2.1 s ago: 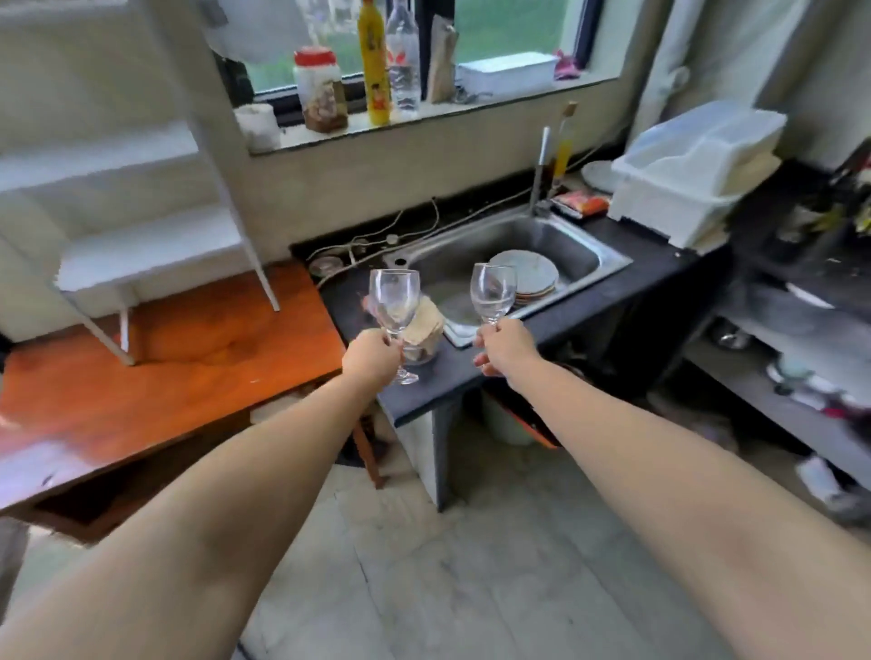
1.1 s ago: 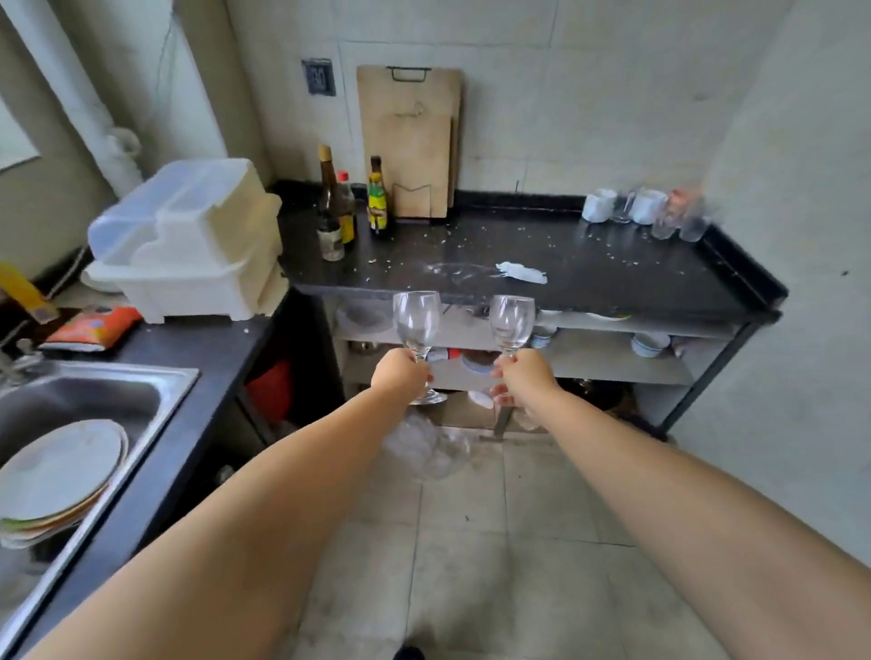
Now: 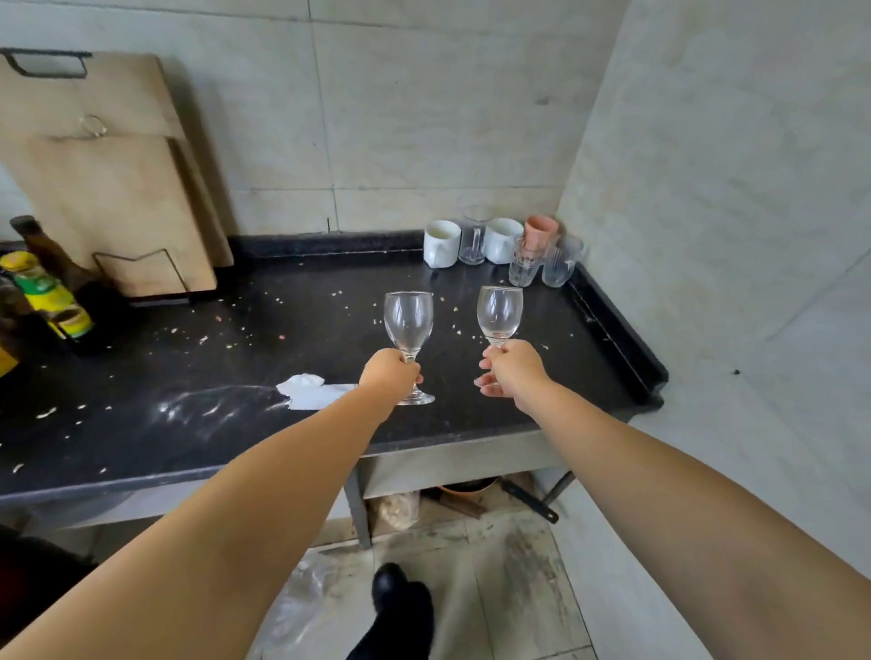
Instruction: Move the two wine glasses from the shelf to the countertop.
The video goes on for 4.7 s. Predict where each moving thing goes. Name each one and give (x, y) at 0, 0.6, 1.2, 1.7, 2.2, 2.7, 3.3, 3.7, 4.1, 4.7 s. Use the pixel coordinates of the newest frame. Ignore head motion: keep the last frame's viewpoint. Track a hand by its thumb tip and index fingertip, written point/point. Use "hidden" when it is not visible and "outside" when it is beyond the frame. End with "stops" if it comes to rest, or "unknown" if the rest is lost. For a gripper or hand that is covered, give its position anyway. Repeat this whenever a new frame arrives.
clear wine glass: (410, 333) (426, 261) (446, 270) (452, 267) (452, 266) (455, 269) (455, 269) hidden hidden hidden
slim clear wine glass: (499, 324) (497, 257) (484, 265) (481, 266) (480, 265) (482, 259) (482, 259) hidden hidden hidden
left hand: (409, 367)/(420, 376) (427, 279)/(427, 284) (455, 271)/(454, 280) (455, 272)/(460, 275) (455, 269)/(455, 271) (444, 246)/(440, 239) (467, 219)/(470, 212) (419, 266)/(408, 258) (336, 407)/(314, 395) unknown
right hand: (491, 351)/(484, 355) (494, 271)/(488, 280) (478, 275)/(478, 279) (475, 278)/(474, 282) (477, 277)/(477, 275) (504, 252)/(513, 247) (524, 233)/(512, 218) (475, 252)/(460, 243) (392, 341)/(365, 338) outside

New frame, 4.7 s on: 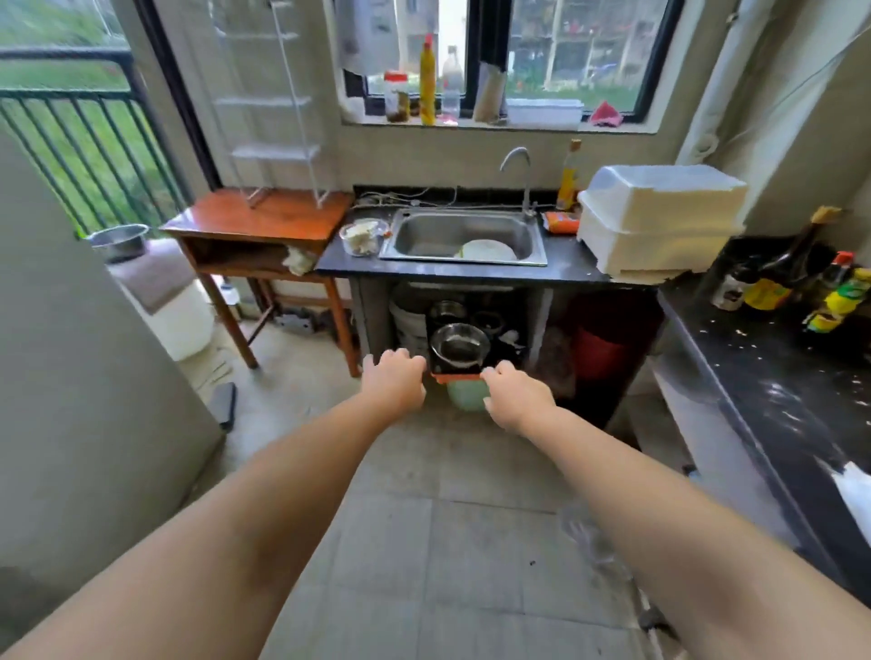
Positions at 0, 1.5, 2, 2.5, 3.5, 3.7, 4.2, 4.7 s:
clear wine glass: hidden (200, 4) (200, 4) (200, 4) outside outside (200, 2) (256, 95)
large clear wine glass: hidden outside outside outside outside outside outside (293, 81)
left hand: (419, 381)/(419, 369) (179, 197)/(186, 199) (203, 125)/(211, 128) (202, 23)/(211, 25) (216, 17)/(219, 19) (215, 10)/(221, 14) (212, 18)/(215, 24) (268, 110)/(264, 112)
right hand: (490, 393)/(489, 375) (218, 199)/(221, 196) (223, 120)/(227, 116) (239, 9)/(241, 9) (280, 17)/(268, 15) (264, 7)/(253, 6) (249, 7)/(246, 12) (295, 102)/(289, 105)

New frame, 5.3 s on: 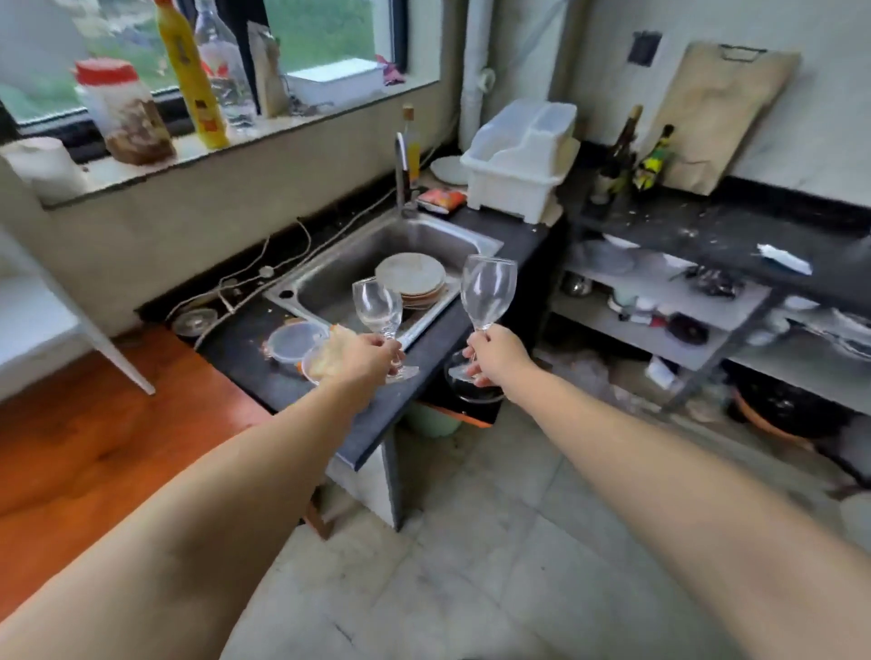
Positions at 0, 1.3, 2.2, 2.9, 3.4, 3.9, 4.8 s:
clear wine glass: (381, 321) (870, 420) outside outside outside outside outside
large clear wine glass: (486, 309) outside outside outside outside outside outside
left hand: (396, 342)/(399, 357) (844, 445)/(853, 457) outside outside outside outside outside
right hand: (477, 336)/(470, 346) outside outside outside outside outside outside

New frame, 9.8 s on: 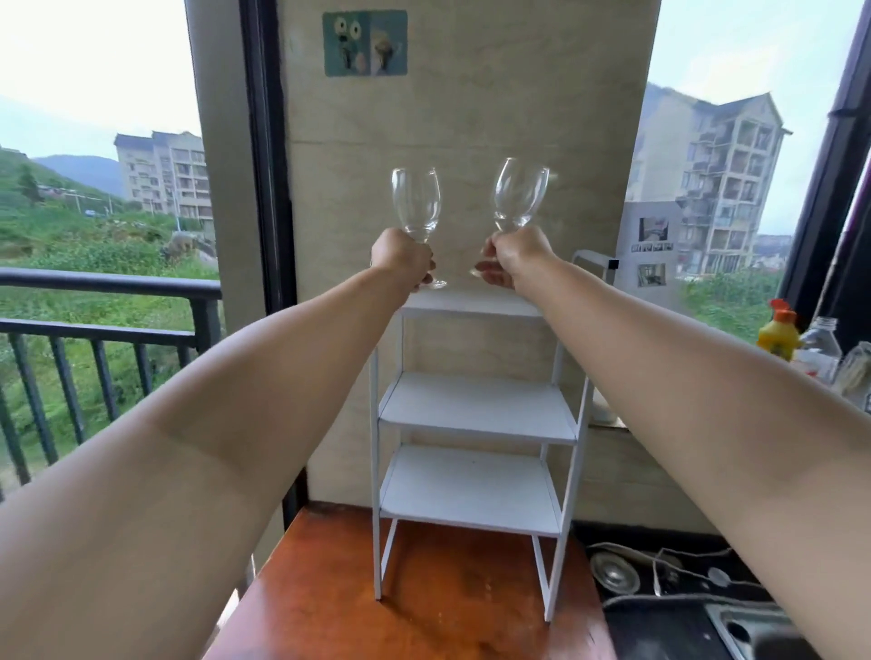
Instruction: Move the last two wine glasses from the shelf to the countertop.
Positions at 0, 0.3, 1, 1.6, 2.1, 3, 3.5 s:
clear wine glass: (418, 218) (364, 298) outside hidden hidden hidden hidden
clear wine glass: (516, 211) (516, 294) outside hidden hidden hidden hidden
left hand: (418, 257)/(431, 263) (367, 343)/(389, 360) outside unknown
right hand: (498, 243)/(487, 245) (487, 331)/(470, 336) outside unknown

